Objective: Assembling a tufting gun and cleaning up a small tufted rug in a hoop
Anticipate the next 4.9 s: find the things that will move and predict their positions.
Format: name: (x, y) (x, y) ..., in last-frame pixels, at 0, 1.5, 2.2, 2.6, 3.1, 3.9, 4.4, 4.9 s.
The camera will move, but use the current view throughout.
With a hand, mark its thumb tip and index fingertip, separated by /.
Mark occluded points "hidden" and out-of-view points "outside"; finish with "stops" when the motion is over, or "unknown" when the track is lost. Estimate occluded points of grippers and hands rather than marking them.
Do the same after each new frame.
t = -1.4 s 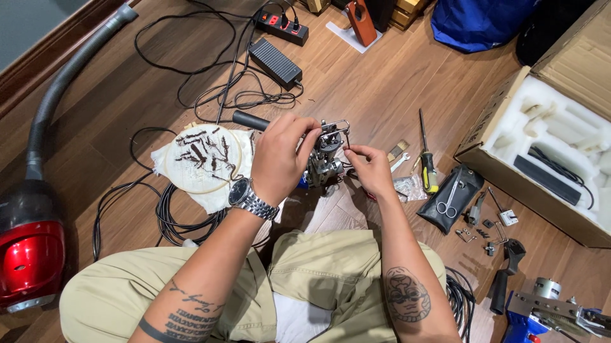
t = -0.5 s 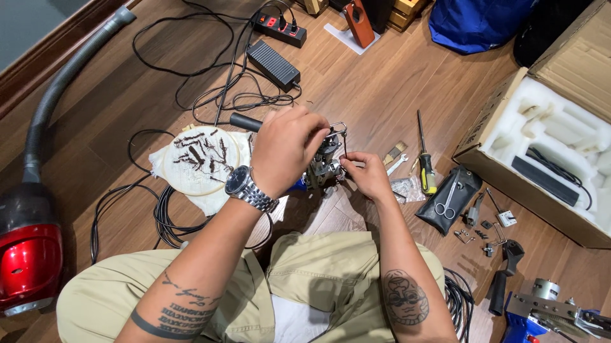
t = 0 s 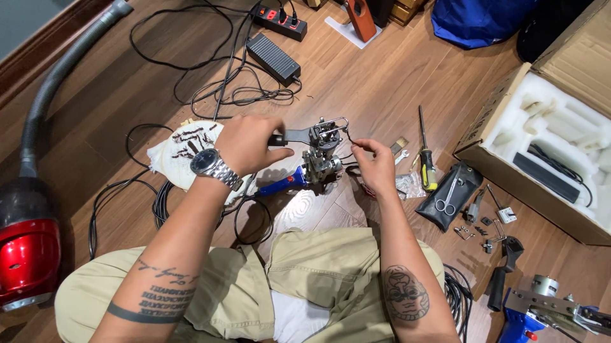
tufting gun with blue handle: (318, 160) (274, 136) (326, 140) (333, 134) stops
long strand of dark brown yarn: (350, 140) (271, 149) stops
left hand: (287, 152)/(277, 136) (207, 156)/(201, 164) (177, 149)/(169, 141) (191, 167)/(189, 157) (190, 165)/(188, 160) (211, 170)/(201, 146) (183, 152)/(185, 150) (202, 157)/(200, 155)
right hand: (353, 150)/(355, 143) (311, 155)/(292, 151) (335, 180)/(338, 162) (339, 175)/(341, 164) (340, 177)/(346, 164) stops

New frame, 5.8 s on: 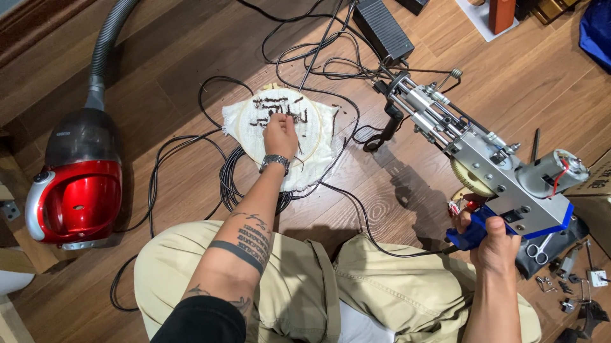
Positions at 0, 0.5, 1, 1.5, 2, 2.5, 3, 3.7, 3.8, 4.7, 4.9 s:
tufting gun with blue handle: (486, 164) (486, 158) (491, 152) (486, 106) (515, 106) (556, 114) (528, 126) (494, 121) stops
embroidery hoop with white cloth: (275, 124) (275, 124) (275, 124) (275, 124) (275, 124) (275, 124) (276, 127) (252, 79) (238, 66) (214, 48) (216, 57)
long strand of dark brown yarn: (370, 145) (370, 145) (370, 145) (370, 145) (370, 145) (370, 145) (370, 145) (373, 137) (367, 136) (507, 189) (464, 188)
left hand: (291, 118)/(289, 119) (296, 115)/(299, 115) (394, 136)/(386, 126) (431, 107)/(409, 124) (499, 111)/(475, 118) (552, 124)/(524, 132) (238, 120)/(222, 117) (212, 78)/(210, 71) (188, 67)/(188, 60) (161, 65)/(170, 55) (161, 62)/(166, 52)
right hand: (494, 221)/(485, 195) (495, 216)/(485, 192) (508, 202)/(476, 184) (464, 147)/(457, 154) (441, 160)/(445, 166) (447, 160)/(451, 166) (455, 156)/(470, 164) (348, 146)/(348, 136) (358, 143)/(359, 130) (519, 186)/(519, 182) (475, 183)/(499, 173)

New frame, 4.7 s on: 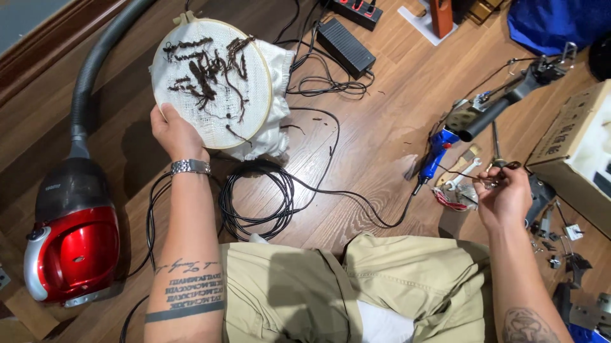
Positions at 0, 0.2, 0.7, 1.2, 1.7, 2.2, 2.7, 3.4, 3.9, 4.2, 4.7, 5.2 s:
embroidery hoop with white cloth: (215, 86) (219, 94) (183, 82) (188, 89) (252, 115) (257, 111) (259, 103) (258, 100) (253, 94) (248, 95) (250, 96) (253, 98)
long strand of dark brown yarn: (498, 173) (459, 179) (449, 171) stops
clump of dark brown yarn scraps: hidden hidden hidden hidden (279, 111) (307, 119) (311, 124) (314, 113) (303, 131) (307, 117) (299, 130) (330, 110)
left hand: (164, 107)/(170, 97) (165, 104)/(167, 95) (130, 99)/(134, 93) (128, 96)/(134, 95) (210, 98)/(210, 89) (218, 98)/(213, 90) (218, 94)/(215, 84) (214, 93)/(211, 84) (211, 90)/(203, 83) (206, 92)/(202, 84) (209, 92)/(206, 86) (212, 92)/(211, 85)
right hand: (506, 169)/(506, 166) (467, 174)/(485, 162) (382, 152)/(405, 140) (321, 134)/(324, 118) (302, 119)/(300, 113) (307, 127)/(309, 111) (302, 122)/(300, 122) (306, 110)/(306, 108) (279, 128)/(286, 118) (297, 113)/(297, 112) (286, 124)/(286, 120) (323, 105)/(324, 103)

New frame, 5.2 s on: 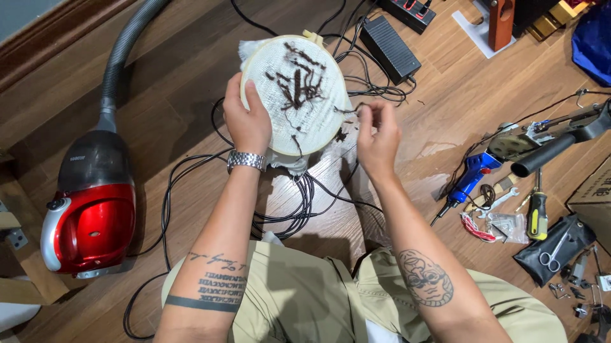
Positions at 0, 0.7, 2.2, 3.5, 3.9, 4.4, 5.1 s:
embroidery hoop with white cloth: (294, 95) (308, 104) (314, 113) (322, 114) stops
clump of dark brown yarn scraps: (370, 114) (358, 109) (339, 108) (342, 103) (354, 103) (347, 105) (347, 102)
left hand: (248, 81)/(248, 72) (270, 82)/(268, 74) (286, 86)/(287, 77) (301, 91)/(299, 78) stops
right hand: (364, 108)/(364, 106) (341, 101)/(340, 95) (325, 100)/(327, 96) (330, 96)/(335, 88) (344, 95)/(344, 93) (331, 97)/(333, 94) (335, 90)/(335, 85)

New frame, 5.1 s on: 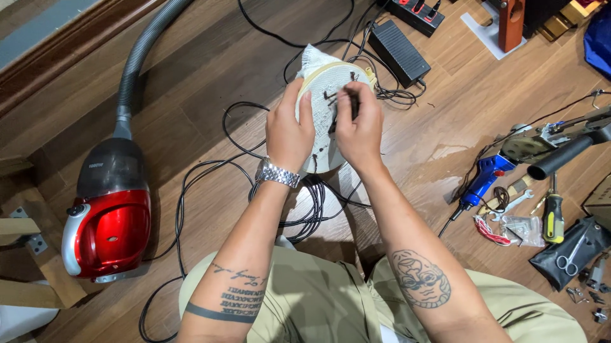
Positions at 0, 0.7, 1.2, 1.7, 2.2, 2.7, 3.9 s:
embroidery hoop with white cloth: (327, 116) (326, 118) (311, 112) (305, 117) (292, 110) (294, 112) (299, 122)
clump of dark brown yarn scraps: (352, 105) (347, 104) (383, 99) (359, 115) (380, 113) hidden hidden
left hand: (308, 95)/(304, 82) (308, 96)/(305, 83) (284, 85)/(280, 75) (275, 84)/(275, 80) (257, 78)/(257, 73) (260, 78)/(260, 74) (268, 85)/(273, 82)
right hand: (340, 94)/(340, 89) (334, 98)/(337, 92) (373, 89)/(369, 89) (342, 114)/(348, 100) (371, 101)/(370, 100) (310, 120)/(308, 110) (328, 123)/(326, 115)

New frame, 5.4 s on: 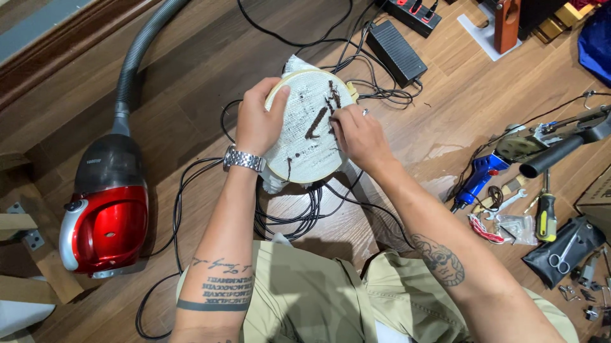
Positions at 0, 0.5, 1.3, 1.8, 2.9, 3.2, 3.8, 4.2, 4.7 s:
embroidery hoop with white cloth: (308, 125) (309, 122) (307, 113) stops
left hand: (287, 87)/(289, 83) (285, 86)/(287, 81) (278, 80)/(278, 73) (275, 80)/(277, 76) (266, 79)/(269, 75) (271, 81)/(274, 77) (267, 80)/(270, 76) (270, 79)/(271, 73) (271, 78)/(272, 71)
right hand: (334, 119)/(333, 115) (336, 116)/(337, 110) (334, 116)/(331, 114) (333, 119)/(331, 116) (348, 113)/(345, 105) (341, 111)/(336, 108) (344, 106)/(343, 105) (343, 99)/(344, 97) (349, 92)/(350, 93)

